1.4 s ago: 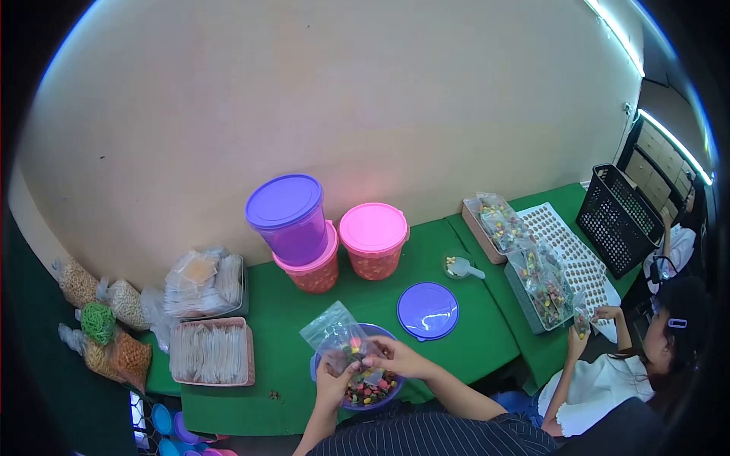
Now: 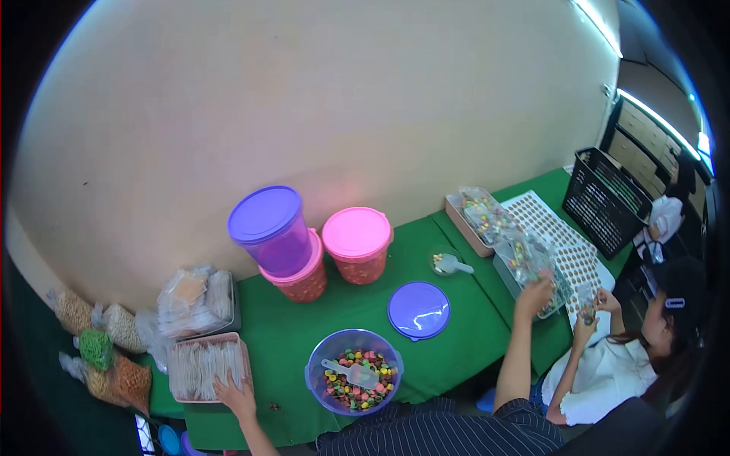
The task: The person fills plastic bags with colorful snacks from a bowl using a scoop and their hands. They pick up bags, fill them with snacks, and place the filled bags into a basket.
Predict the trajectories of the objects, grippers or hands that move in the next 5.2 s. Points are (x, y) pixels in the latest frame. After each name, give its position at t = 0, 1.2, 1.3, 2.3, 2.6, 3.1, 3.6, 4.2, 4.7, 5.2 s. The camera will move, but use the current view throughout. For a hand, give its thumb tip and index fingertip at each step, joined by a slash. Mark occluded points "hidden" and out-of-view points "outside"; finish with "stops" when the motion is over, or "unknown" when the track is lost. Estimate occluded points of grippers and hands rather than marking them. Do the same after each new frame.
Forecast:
clear plastic zip bag: hidden (324, 385) (334, 378) (311, 376) (324, 384) (325, 386) (328, 391) (317, 389) (266, 391) (299, 381)
translucent plastic scoop: (355, 373) (355, 373) (355, 373) (355, 373) (355, 373) (355, 373) (355, 373) (355, 373) (352, 369) (359, 358)
left hand: (241, 379)/(226, 371) (301, 402)/(278, 376) (294, 393)/(267, 357) (344, 393)/(334, 380) (359, 394)/(339, 363) (363, 391)/(345, 373) (335, 386)/(305, 382) (310, 379)/(293, 378) (276, 377)/(256, 380) (312, 371)/(300, 371)
right hand: (534, 280)/(549, 275) (334, 393)/(330, 378) (340, 383)/(335, 377) (355, 378)/(345, 367) (352, 386)/(348, 372) (356, 384)/(360, 374) (341, 402)/(328, 373) (337, 404)/(328, 381) (341, 386)/(332, 370) (345, 370)/(344, 364)

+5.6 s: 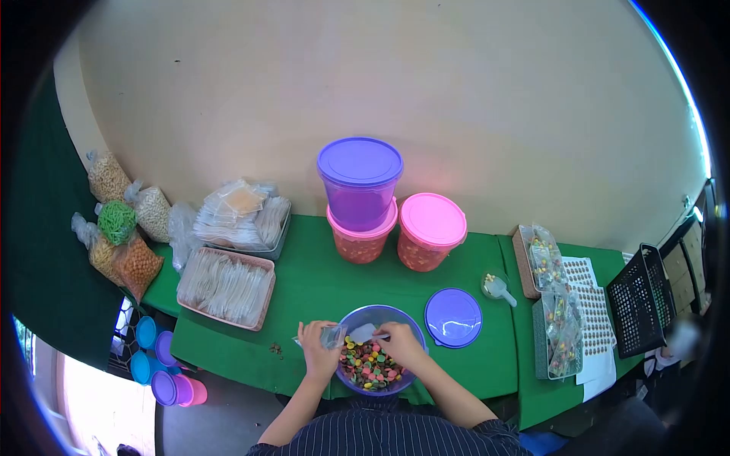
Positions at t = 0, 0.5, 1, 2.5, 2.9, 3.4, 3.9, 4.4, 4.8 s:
clear plastic zip bag: (327, 337) (329, 337) (340, 335) (385, 342) (386, 348) (386, 349) (369, 338) (387, 352) (390, 346)
translucent plastic scoop: (366, 334) (372, 345) (379, 357) (431, 336) (420, 345) (421, 340) (416, 346) (384, 339) (384, 339)
left hand: (343, 334)/(332, 327) (346, 333)/(335, 328) (354, 335)/(346, 326) (395, 358)/(390, 327) (391, 365)/(392, 332) (393, 363)/(392, 330) (374, 336)/(358, 318) (386, 347)/(381, 326) (381, 336)/(385, 330)
right hand: (380, 338)/(376, 332) (391, 355)/(390, 353) (383, 364)/(386, 363) (467, 322)/(457, 337) (449, 326)/(442, 348) (446, 324)/(440, 345) (429, 338)/(428, 350) (400, 344)/(402, 336) (400, 336)/(394, 336)

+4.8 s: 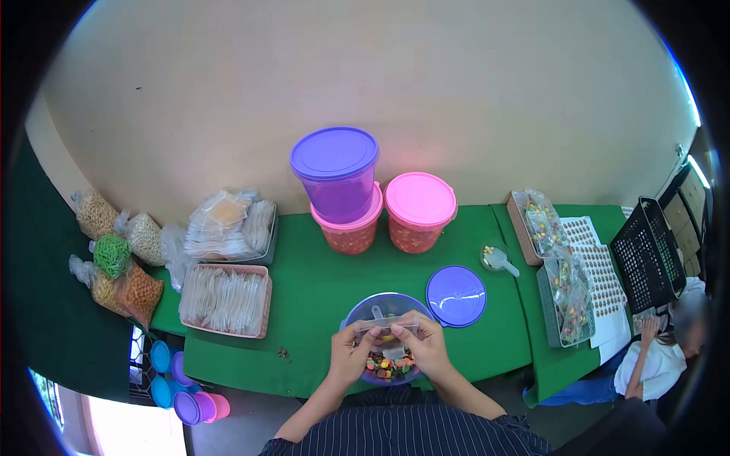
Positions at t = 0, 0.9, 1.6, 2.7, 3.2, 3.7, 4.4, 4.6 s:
clear plastic zip bag: (388, 340) (429, 343) (594, 316) hidden hidden hidden hidden hidden
clear plastic zip bag: hidden hidden hidden (235, 306) (374, 281) (395, 354) stops
left hand: (377, 331)/(381, 324) (408, 345)/(416, 332) (245, 317)/(238, 307) (249, 315)/(247, 310) (359, 325)/(347, 323) (405, 366)/(409, 328) (406, 363)/(399, 333) (407, 361)/(398, 334)
right hand: (396, 328)/(390, 328) (430, 337)/(430, 330) (604, 321)/(609, 322) (488, 293)/(486, 282) (395, 321)/(390, 318) (394, 351)/(407, 355) (412, 348)/(420, 350) (413, 345)/(419, 348)

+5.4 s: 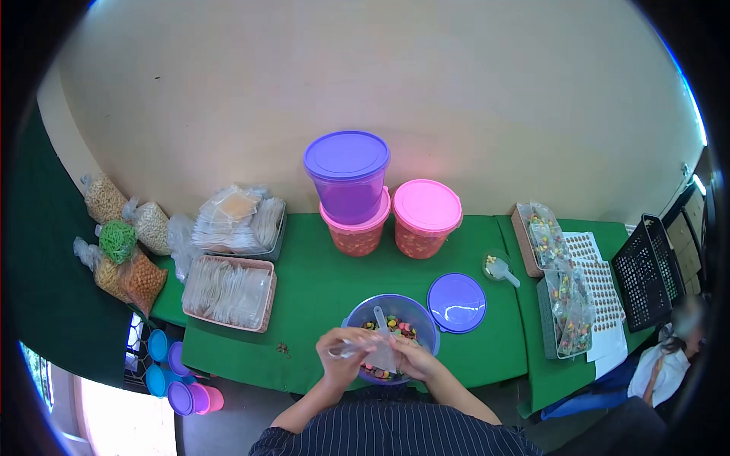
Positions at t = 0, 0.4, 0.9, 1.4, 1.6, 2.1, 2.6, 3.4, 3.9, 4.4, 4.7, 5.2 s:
clear plastic zip bag: (367, 351) (362, 350) (324, 328) (340, 332) (342, 330) (343, 332) (342, 332) (341, 332) (318, 332) (385, 329) (399, 341) (399, 342)
translucent plastic scoop: (384, 333) (384, 333) (386, 338) (398, 337) (402, 348) (396, 353) (390, 358) (385, 317) (391, 324) (444, 321) (436, 329) (426, 331)
left hand: (376, 358)/(356, 337) (370, 352)/(346, 328) (350, 330)/(323, 309) (354, 334)/(343, 319) stops
right hand: (394, 337)/(375, 338) (374, 374)/(370, 340) (388, 338)/(376, 317) (415, 345)/(411, 338) (419, 354)/(421, 350) (408, 358)/(411, 357) (399, 362)/(397, 357) (406, 313)/(400, 313) (426, 316)/(415, 317) (478, 309)/(473, 308) (462, 313)/(459, 314) (437, 322)/(438, 324)

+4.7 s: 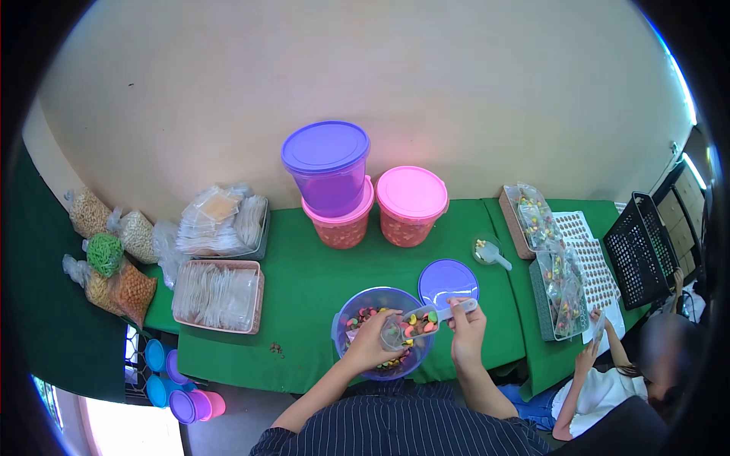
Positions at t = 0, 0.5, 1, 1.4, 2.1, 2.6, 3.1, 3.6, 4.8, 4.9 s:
clear plastic zip bag: (391, 334) (391, 335) (368, 321) (333, 327) (306, 339) (313, 336) (324, 334) (300, 340) (392, 345) (393, 346)
translucent plastic scoop: (428, 320) (417, 324) (414, 323) (396, 333) (376, 358) (372, 354) (367, 347) (369, 334) (428, 336) (426, 341)
left hand: (406, 352)/(398, 313) (402, 350)/(395, 317) (385, 324)/(368, 302) (329, 321)/(313, 288) (328, 336)/(281, 316) (333, 333)/(294, 317) (343, 328)/(310, 307) (315, 336)/(284, 309) (403, 364)/(400, 313) (402, 366)/(402, 314)
right hand: (454, 302)/(451, 303) (428, 313)/(430, 315) (424, 311)/(423, 310) (397, 349)/(394, 345) (371, 359)/(375, 356) (373, 343)/(373, 342) (386, 324)/(378, 333) (401, 313)/(387, 322) (475, 300)/(455, 321) (468, 304)/(450, 324)

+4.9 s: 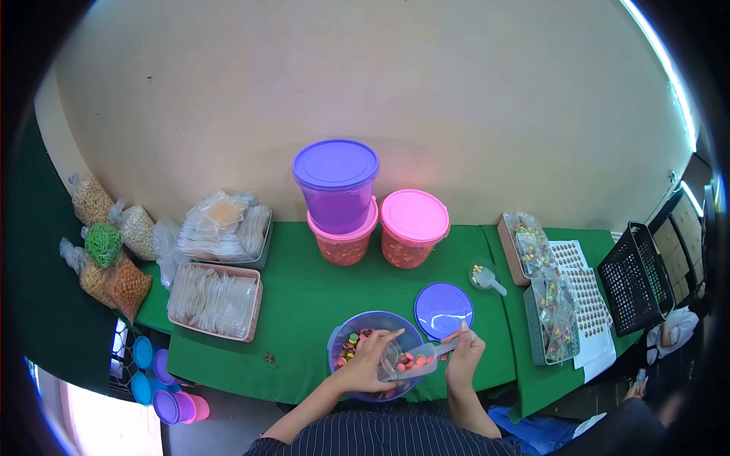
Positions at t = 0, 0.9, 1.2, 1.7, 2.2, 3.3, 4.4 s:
clear plastic zip bag: (390, 361) (393, 362) (384, 345) (380, 356) (393, 360) (387, 348) (447, 317)
translucent plastic scoop: (423, 358) (428, 352) (454, 328) (435, 350) (415, 372) stops
left hand: (398, 381)/(401, 332) (397, 377)/(407, 340) (385, 340)/(384, 322) (362, 333)/(362, 331) (383, 347)/(380, 350) (371, 349)/(370, 341) (363, 338)/(351, 316)
right hand: (466, 324)/(447, 343) (443, 329)/(434, 344) (475, 324)/(461, 330) (404, 351)/(406, 330) (399, 350)/(396, 346) (389, 337)/(395, 313) (482, 308)/(468, 306)

